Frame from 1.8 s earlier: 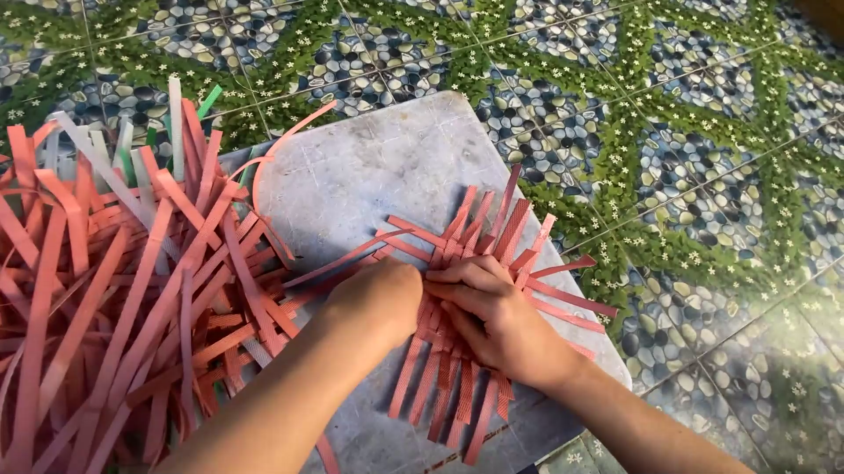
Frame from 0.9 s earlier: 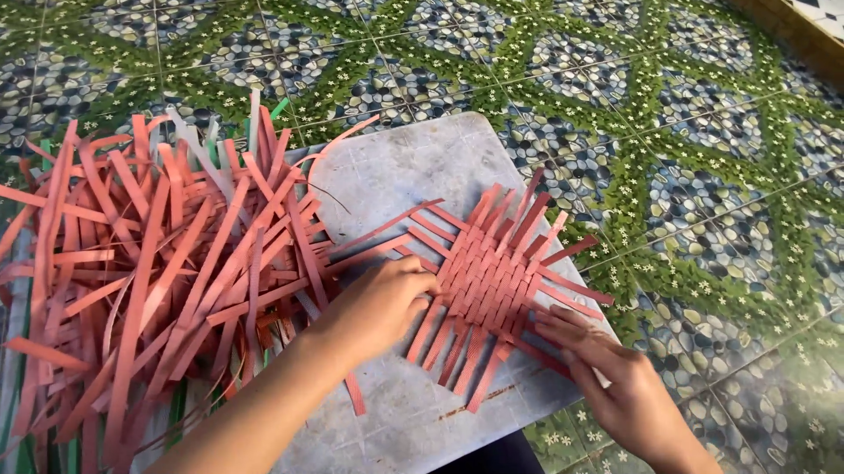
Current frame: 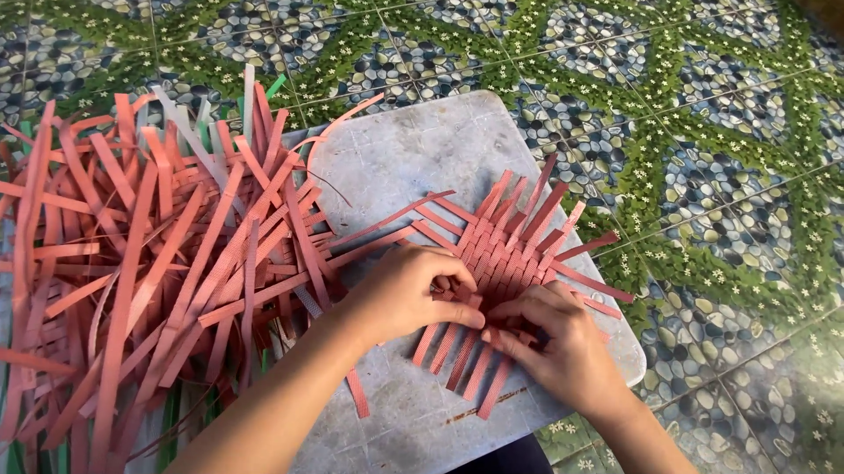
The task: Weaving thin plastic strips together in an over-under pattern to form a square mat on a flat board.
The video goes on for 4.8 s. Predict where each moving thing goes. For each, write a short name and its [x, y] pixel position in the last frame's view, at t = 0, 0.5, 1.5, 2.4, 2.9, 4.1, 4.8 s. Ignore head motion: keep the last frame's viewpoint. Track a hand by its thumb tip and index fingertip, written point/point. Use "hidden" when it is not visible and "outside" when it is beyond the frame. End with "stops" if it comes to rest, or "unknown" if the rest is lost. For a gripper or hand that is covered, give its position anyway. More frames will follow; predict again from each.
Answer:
pink woven strip mat: [501, 274] [498, 268] [514, 268] [503, 271] [506, 279] [499, 262] [492, 304]
left hand: [483, 324]/[472, 297] [495, 301]/[449, 277] [581, 330]/[499, 246] [561, 281]/[473, 228] [575, 299]/[473, 235] [517, 281]/[468, 235] [551, 387]/[408, 273]
right hand: [484, 340]/[489, 322] [486, 397]/[494, 306] [514, 333]/[522, 338] [579, 337]/[575, 315] [583, 306]/[562, 290] [479, 343]/[438, 264] [744, 375]/[674, 323]

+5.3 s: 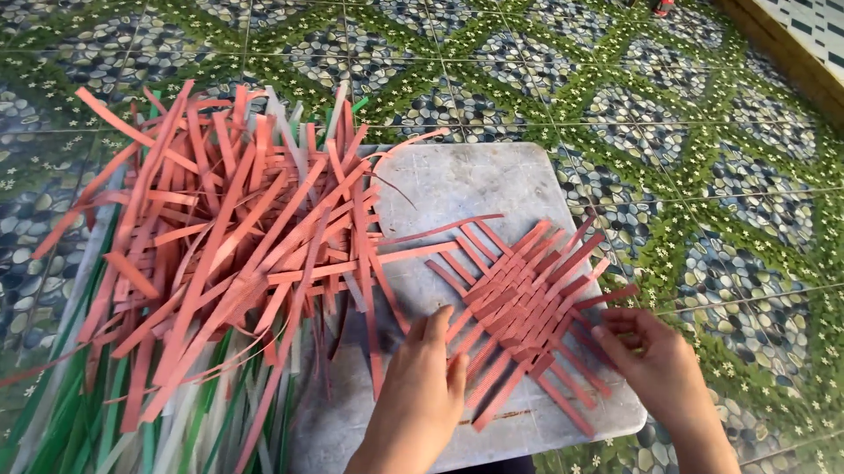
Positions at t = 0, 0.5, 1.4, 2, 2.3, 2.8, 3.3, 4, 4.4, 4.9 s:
pink woven strip mat: [521, 308] [519, 318] [517, 301] [517, 291] [517, 291] [522, 294] [531, 297] [516, 315] stops
left hand: [461, 352]/[451, 308] [461, 291]/[466, 277] [444, 275]/[479, 239] [472, 284]/[490, 235] [472, 284]/[488, 234] [475, 280]/[488, 234] [486, 304]/[474, 234] [563, 376]/[566, 363] [581, 374]/[566, 363] [550, 363]/[553, 362]
right hand: [599, 335]/[599, 323] [585, 402]/[581, 385] [668, 305]/[565, 246] [642, 299]/[555, 236] [635, 295]/[550, 235] [651, 301]/[557, 238] [774, 347]/[663, 256] [637, 351]/[632, 347] [630, 362]/[629, 360] [581, 389]/[582, 377]

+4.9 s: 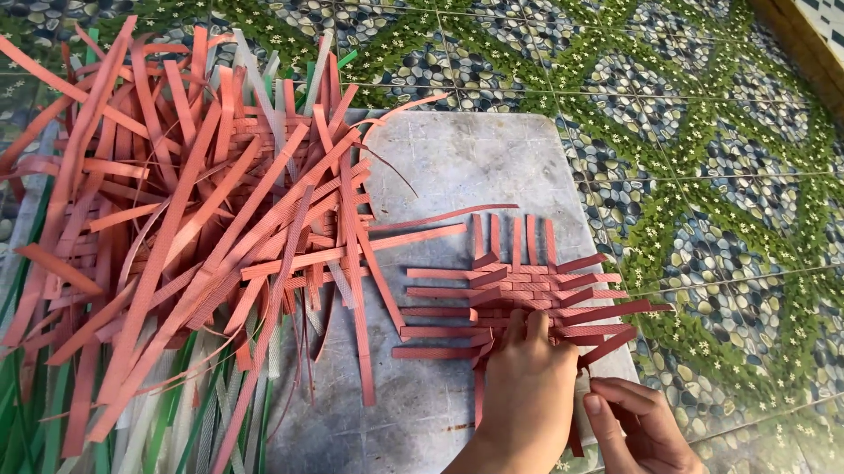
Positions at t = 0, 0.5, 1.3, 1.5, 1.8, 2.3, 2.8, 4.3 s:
left hand: [558, 368]/[561, 368] [563, 361]/[560, 375] [576, 358]/[560, 361] [578, 356]/[557, 356] [581, 361]/[563, 351] [583, 374]/[566, 353] [582, 375]/[565, 358] [578, 361]/[580, 337]
right hand: [592, 400]/[593, 386] [580, 409]/[574, 388] [590, 362]/[602, 357] [592, 358]/[601, 357] [595, 362]/[641, 321] [597, 365]/[647, 306] [596, 361]/[621, 327] [595, 351]/[611, 343]

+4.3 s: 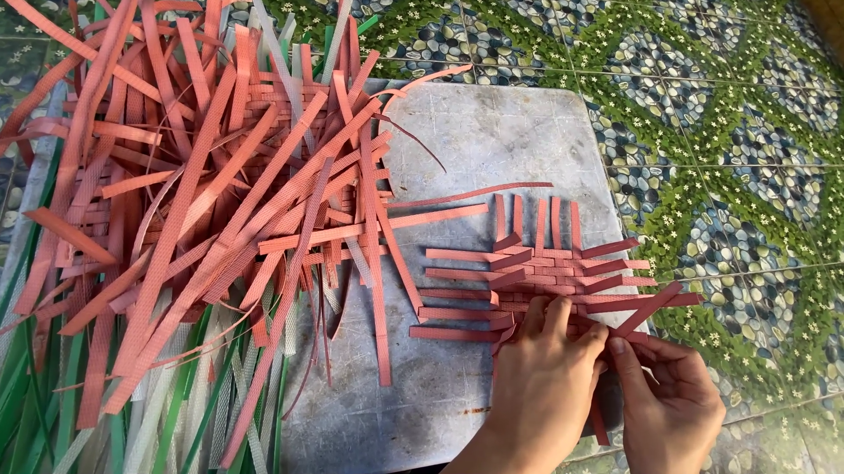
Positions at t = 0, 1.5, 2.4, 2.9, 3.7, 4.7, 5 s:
pink woven strip mat: [538, 294] [540, 295] [545, 296] [553, 305] [545, 323] [563, 340] [563, 340]
left hand: [598, 355]/[601, 330] [562, 347]/[591, 307] [581, 349]/[577, 328] outside [507, 381]/[484, 330] [500, 422]/[502, 382] outside/[523, 422]
right hand: [615, 344]/[632, 337] [620, 349]/[637, 314] [641, 346]/[655, 326] [732, 371]/[684, 327] [603, 388]/[603, 381] [641, 382]/[634, 406] [674, 405]/[622, 388]

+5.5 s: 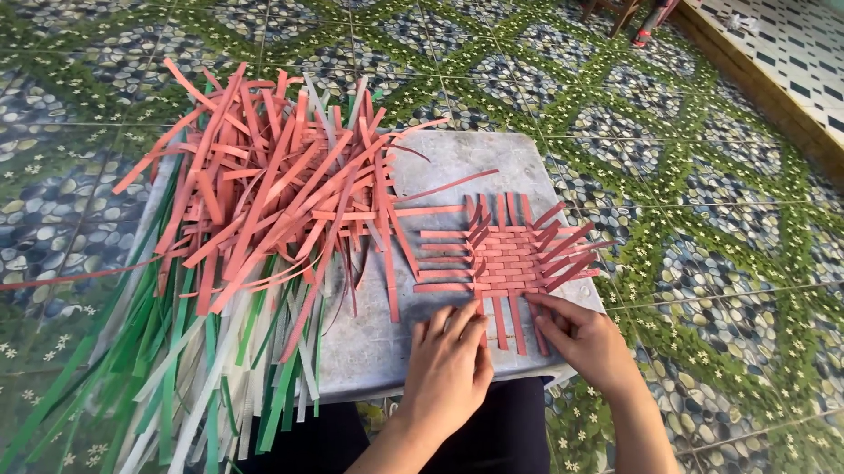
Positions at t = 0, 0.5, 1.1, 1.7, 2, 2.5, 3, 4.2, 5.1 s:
left hand: [484, 348]/[485, 319] [487, 355]/[485, 320] [501, 362]/[487, 319] stops
right hand: [539, 321]/[526, 296] [594, 300]/[566, 308] [594, 308]/[569, 317] [593, 309]/[568, 320] [592, 309]/[569, 331] [592, 309]/[568, 319] [594, 309]/[569, 329] [594, 309]/[569, 323] [594, 310]/[569, 321]

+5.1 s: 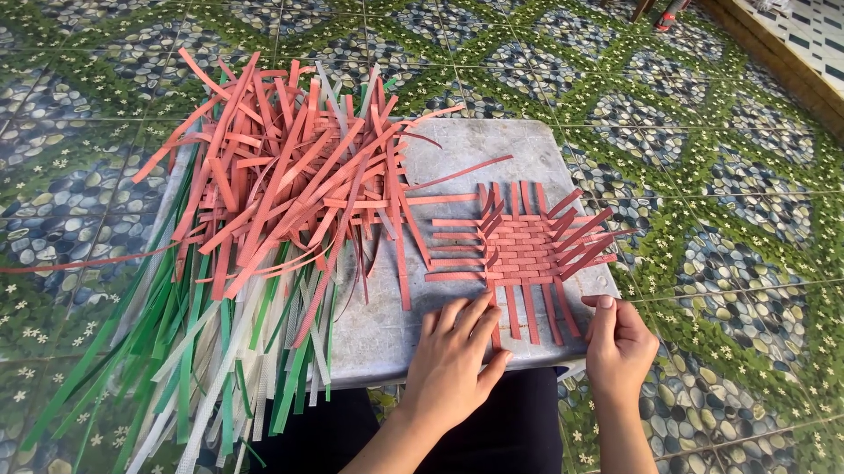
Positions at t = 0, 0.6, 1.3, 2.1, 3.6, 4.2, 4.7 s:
pink woven strip mat: [520, 250] [524, 251] [535, 246] [531, 259] [543, 237] stops
left hand: [512, 350]/[498, 309] [517, 361]/[512, 328] [579, 324]/[569, 325] [532, 190]/[544, 214] [539, 205]/[556, 247] [557, 224]/[561, 253] [560, 233]/[561, 254]
right hand: [609, 299]/[583, 310] [616, 298]/[589, 301] [614, 344]/[590, 346] [595, 332]/[599, 326] [652, 297]/[640, 296] [607, 287]/[607, 286] [597, 294]/[600, 289]

